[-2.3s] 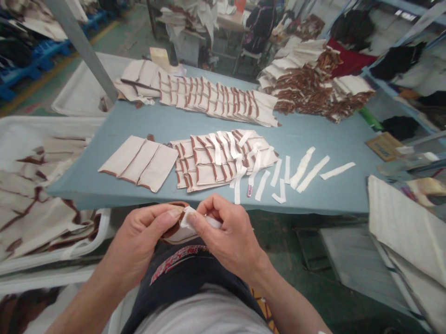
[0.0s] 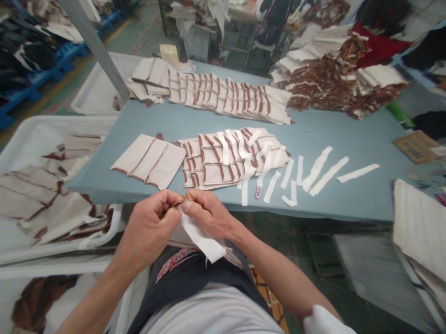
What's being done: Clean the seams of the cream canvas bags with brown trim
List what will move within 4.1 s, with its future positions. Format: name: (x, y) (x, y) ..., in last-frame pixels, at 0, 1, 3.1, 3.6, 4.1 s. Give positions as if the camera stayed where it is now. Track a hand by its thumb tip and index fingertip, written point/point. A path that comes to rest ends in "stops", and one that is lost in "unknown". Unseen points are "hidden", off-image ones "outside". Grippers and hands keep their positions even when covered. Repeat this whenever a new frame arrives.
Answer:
cream canvas bag with brown trim: (179, 234) (171, 239) (224, 290) (225, 276) (212, 250)
white fabric strip: (204, 240) (184, 289) (195, 299) (216, 302) (251, 264)
left hand: (179, 211)/(183, 215) (148, 234)/(166, 237) (177, 250)/(158, 278) (180, 242)/(174, 262) (156, 211)/(172, 241)
right hand: (178, 206)/(198, 212) (163, 234)/(191, 237) (193, 249)/(194, 258) (170, 261)/(218, 244) (218, 204)/(231, 216)

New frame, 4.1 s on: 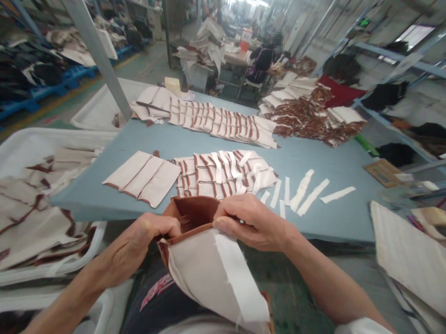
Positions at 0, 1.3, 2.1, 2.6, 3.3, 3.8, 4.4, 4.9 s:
cream canvas bag with brown trim: (206, 264) (202, 257) (203, 254) (201, 249) (194, 241) (192, 228) (182, 214) (176, 227)
left hand: (159, 224)/(167, 257) (180, 223)/(183, 227) unknown
right hand: (213, 220)/(223, 232) (193, 227)/(194, 230) (189, 228)/(192, 228) (185, 216)/(189, 218) (180, 222)/(185, 225) (170, 210)/(192, 211) (185, 194)/(191, 201) (198, 185)/(197, 192)

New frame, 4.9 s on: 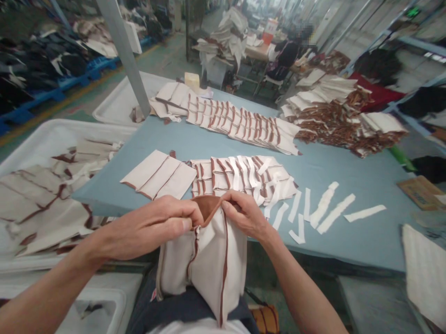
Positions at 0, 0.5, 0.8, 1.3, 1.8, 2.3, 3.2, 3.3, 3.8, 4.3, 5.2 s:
cream canvas bag with brown trim: (203, 258) (203, 268) (206, 271) (193, 273) (210, 254) (212, 275) (204, 270) (204, 270) (202, 285) (200, 297) (220, 319)
left hand: (193, 223)/(190, 238) (190, 238)/(187, 247) (192, 239)/(187, 250) (197, 234)/(193, 254) (188, 234)/(194, 241) (200, 235)/(197, 241) (196, 239)/(194, 256) (197, 239)/(195, 256) (195, 252)/(180, 272) (190, 250)/(192, 260) (184, 276)/(203, 285)
right hand: (224, 203)/(221, 210) (218, 209)/(216, 214) (223, 211)/(221, 215) (199, 247)/(204, 238) unknown

